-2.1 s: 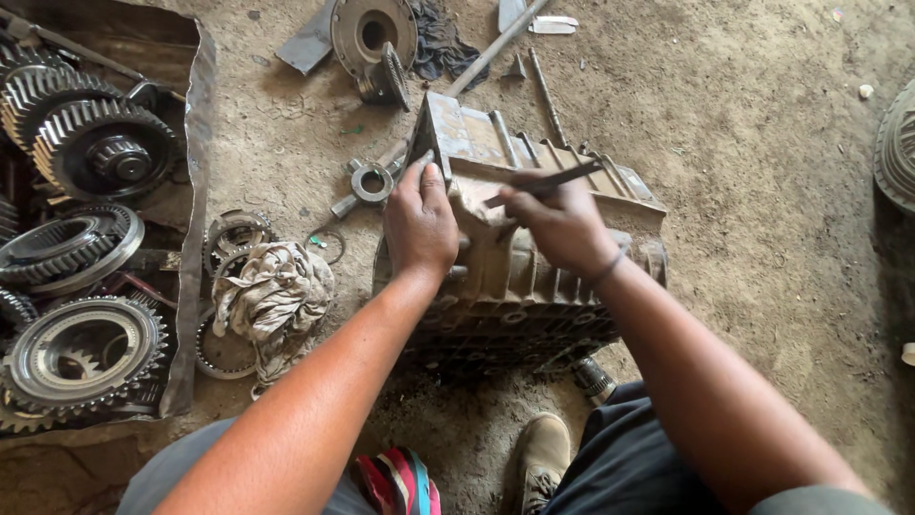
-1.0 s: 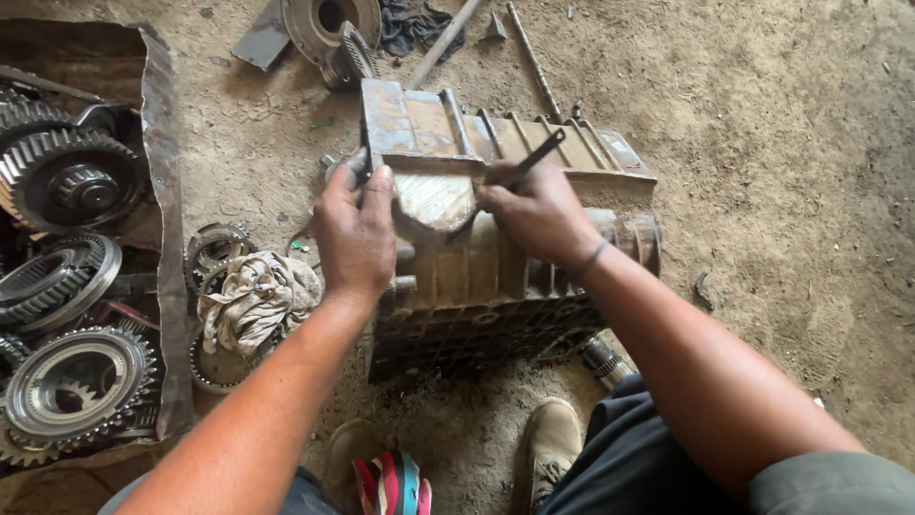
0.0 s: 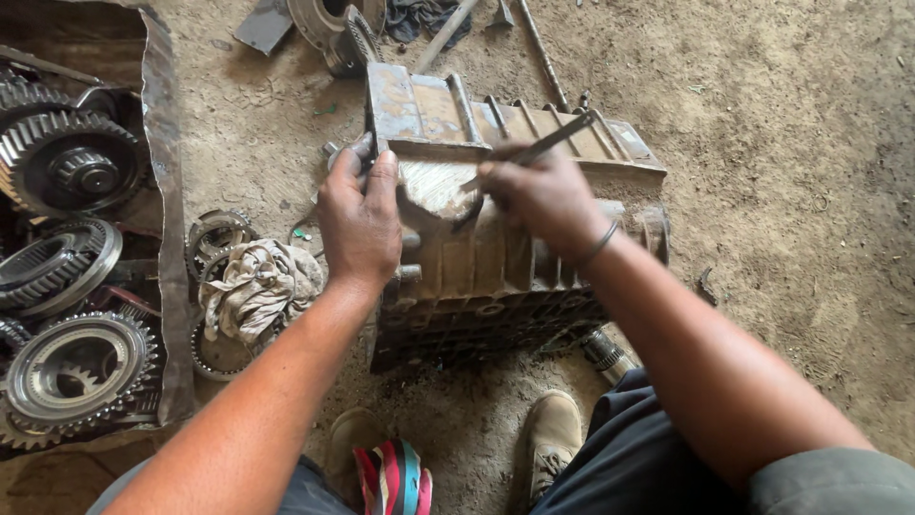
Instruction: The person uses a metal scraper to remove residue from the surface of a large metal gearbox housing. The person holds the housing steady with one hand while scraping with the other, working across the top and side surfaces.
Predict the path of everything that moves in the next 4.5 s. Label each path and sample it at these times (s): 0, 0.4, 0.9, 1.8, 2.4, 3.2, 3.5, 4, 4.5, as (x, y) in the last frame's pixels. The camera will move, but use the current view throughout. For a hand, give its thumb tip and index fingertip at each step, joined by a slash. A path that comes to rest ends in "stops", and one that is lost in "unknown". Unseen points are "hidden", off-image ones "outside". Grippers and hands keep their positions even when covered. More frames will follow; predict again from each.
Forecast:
thin flat metal scraper blade: (530, 152) (542, 137) (539, 135) (509, 162) (526, 139) (517, 132) (499, 145) (501, 150) (549, 128)
left hand: (383, 152)/(389, 160) (380, 152)/(381, 148) (376, 155)/(383, 150) (377, 143)/(380, 143) (380, 145)/(382, 143) (382, 147)/(388, 150) (384, 145)/(389, 146) (385, 146)/(388, 143) (382, 146)/(381, 140)
right hand: (485, 164)/(479, 174) (487, 165)/(485, 179) (483, 166)/(479, 180) (480, 178)/(473, 186) (474, 171)/(471, 185) (464, 161)/(461, 171) (456, 163)/(450, 169) (453, 175)/(448, 180) (503, 159)/(499, 167)

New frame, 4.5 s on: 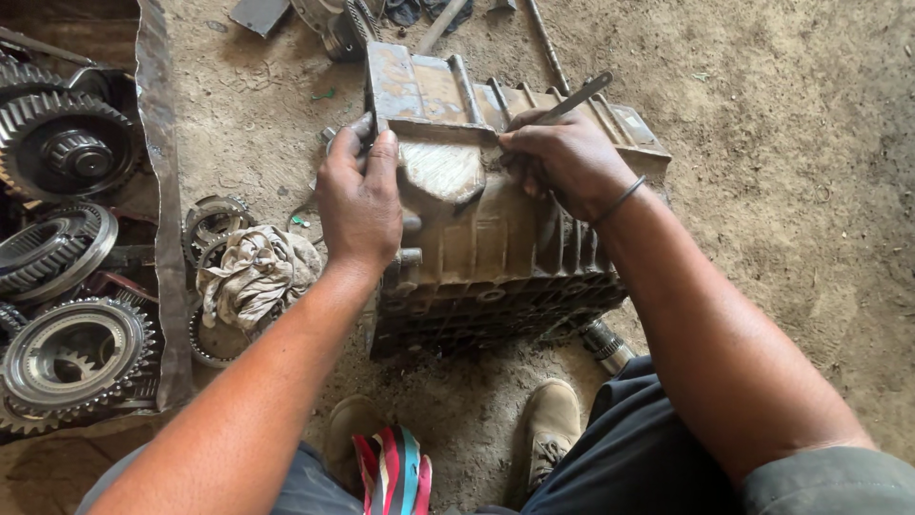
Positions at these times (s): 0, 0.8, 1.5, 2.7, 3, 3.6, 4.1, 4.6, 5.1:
thin flat metal scraper blade: (553, 114) (546, 134) (581, 120) (547, 144) (524, 162) (510, 160) (522, 165) (517, 150) (500, 136)
left hand: (383, 132)/(383, 126) (380, 130)/(389, 134) (383, 130)/(385, 130) (382, 130)/(393, 139) stops
right hand: (506, 146)/(502, 155) (502, 161)/(499, 172) (524, 145)/(525, 158) (493, 163)/(493, 177) (481, 173)/(483, 188) (480, 168)/(476, 180) (463, 181)/(463, 194) (491, 176)/(492, 188) (467, 179)/(472, 197)

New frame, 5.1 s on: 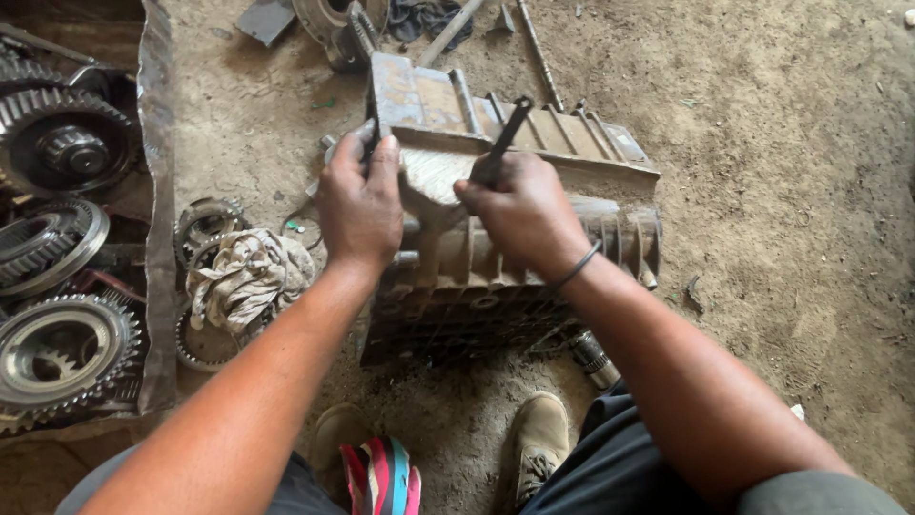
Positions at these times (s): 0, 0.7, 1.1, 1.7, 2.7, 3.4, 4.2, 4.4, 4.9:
thin flat metal scraper blade: (497, 149) (524, 148) (536, 159) (528, 242) (472, 249) (472, 198) (455, 211) (453, 209) (448, 205)
left hand: (382, 138)/(391, 147) (382, 139)/(387, 137) (384, 145)/(379, 136) (380, 132)/(344, 108) (383, 132)/(364, 126) (381, 148)/(365, 140) stops
right hand: (464, 190)/(469, 207) (492, 169)/(491, 190) (499, 183)/(496, 188) (533, 278)/(491, 202) (461, 250)/(450, 218) (475, 200)/(474, 213) (473, 211)/(464, 218) (462, 208)/(457, 224) (443, 215)/(448, 231)

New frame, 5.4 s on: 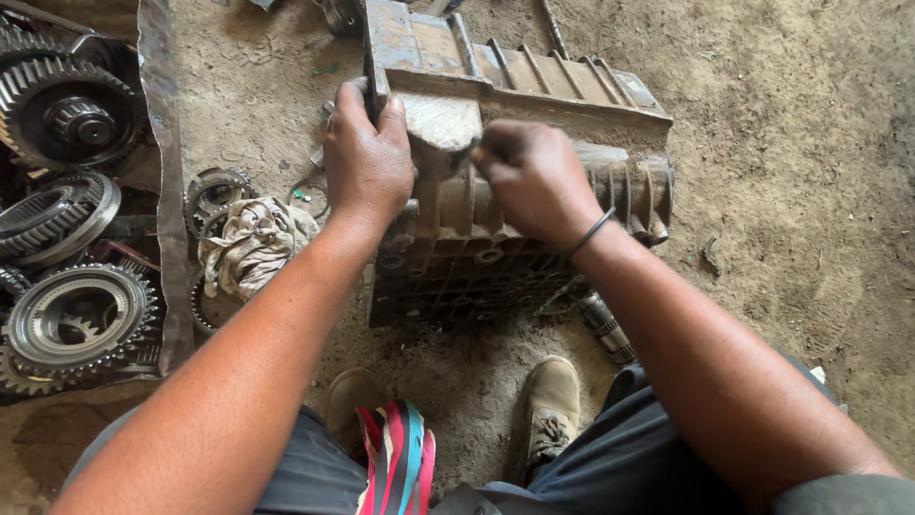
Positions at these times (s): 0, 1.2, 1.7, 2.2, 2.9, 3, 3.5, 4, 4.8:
thin flat metal scraper blade: (482, 152) (494, 184) hidden hidden hidden (484, 183) hidden hidden hidden
left hand: (391, 106)/(380, 103) (392, 109)/(387, 122) (392, 111)/(393, 127) (396, 109)/(393, 123) (397, 105)/(394, 119) stops
right hand: (475, 153)/(479, 176) (515, 179)/(524, 194) (499, 185)/(504, 199) (497, 195)/(500, 211) (500, 190)/(510, 198) (489, 190)/(504, 200) (490, 217)/(493, 230) (499, 191)/(497, 199) (471, 178)/(478, 200)

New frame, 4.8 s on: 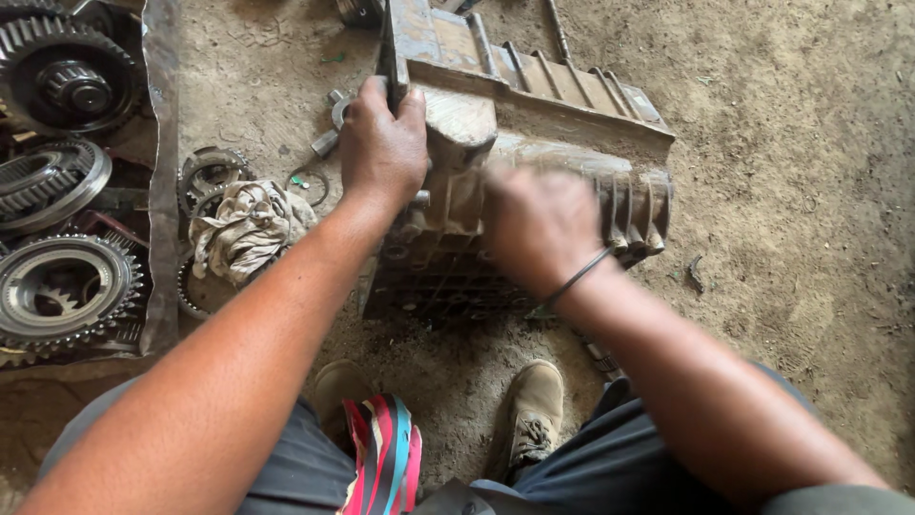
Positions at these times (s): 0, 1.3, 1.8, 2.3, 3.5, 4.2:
thin flat metal scraper blade: hidden hidden hidden hidden (482, 214) (437, 166)
left hand: (414, 89)/(405, 100) (414, 86)/(411, 97) (414, 88)/(412, 101) (413, 93)/(410, 107) (415, 94)/(413, 105) (385, 72)/(412, 111)
right hand: (479, 171)/(484, 194) (465, 200)/(466, 196) (451, 192)/(452, 186) (460, 176)/(459, 177) (489, 221)/(476, 197) (461, 172)/(447, 165)

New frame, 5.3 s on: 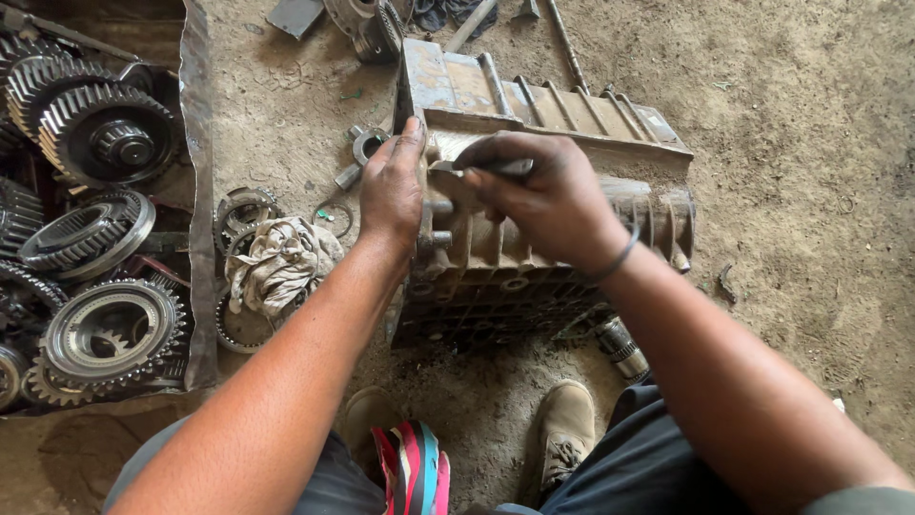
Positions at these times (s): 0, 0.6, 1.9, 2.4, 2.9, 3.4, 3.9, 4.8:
thin flat metal scraper blade: (485, 167) (479, 218) (460, 220) (462, 206) (483, 187) (487, 176) (481, 203) (506, 217)
right hand: (467, 179)/(453, 163) (459, 219)/(466, 224) (447, 222)/(452, 219) (451, 213)/(467, 225) (474, 182)/(476, 207) (457, 170)/(468, 192) (444, 189)/(457, 211) (471, 192)/(489, 202)

